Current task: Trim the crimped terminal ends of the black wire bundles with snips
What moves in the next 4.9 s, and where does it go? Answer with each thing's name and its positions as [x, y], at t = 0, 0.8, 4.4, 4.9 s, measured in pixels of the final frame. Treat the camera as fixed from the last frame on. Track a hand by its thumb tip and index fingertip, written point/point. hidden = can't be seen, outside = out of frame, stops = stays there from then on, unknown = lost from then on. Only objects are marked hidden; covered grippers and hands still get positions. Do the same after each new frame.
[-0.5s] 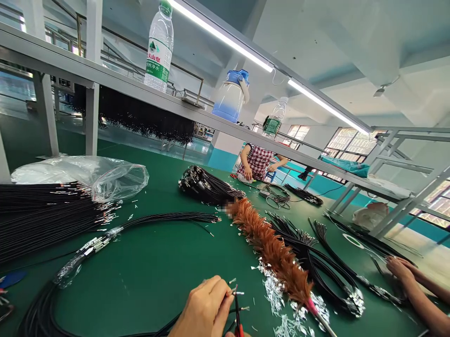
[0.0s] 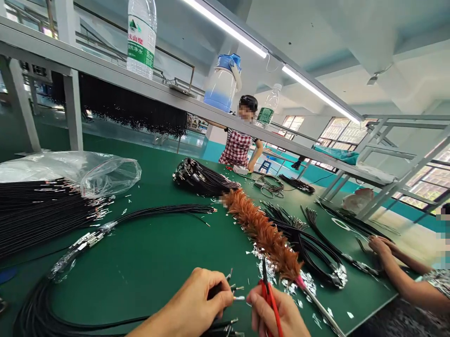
left hand: [229, 291]/[228, 309] outside [227, 267]/[221, 276] [227, 268]/[221, 278]

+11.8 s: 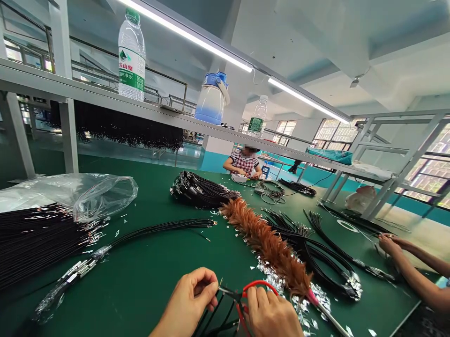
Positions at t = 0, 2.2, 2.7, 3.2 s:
red-handled snips: [245, 299] [262, 289] hidden hidden
U-shaped black wire bundle: [39, 320] outside [107, 293] [163, 252]
right hand: [249, 295]/[252, 305] [208, 300]/[213, 283] unknown

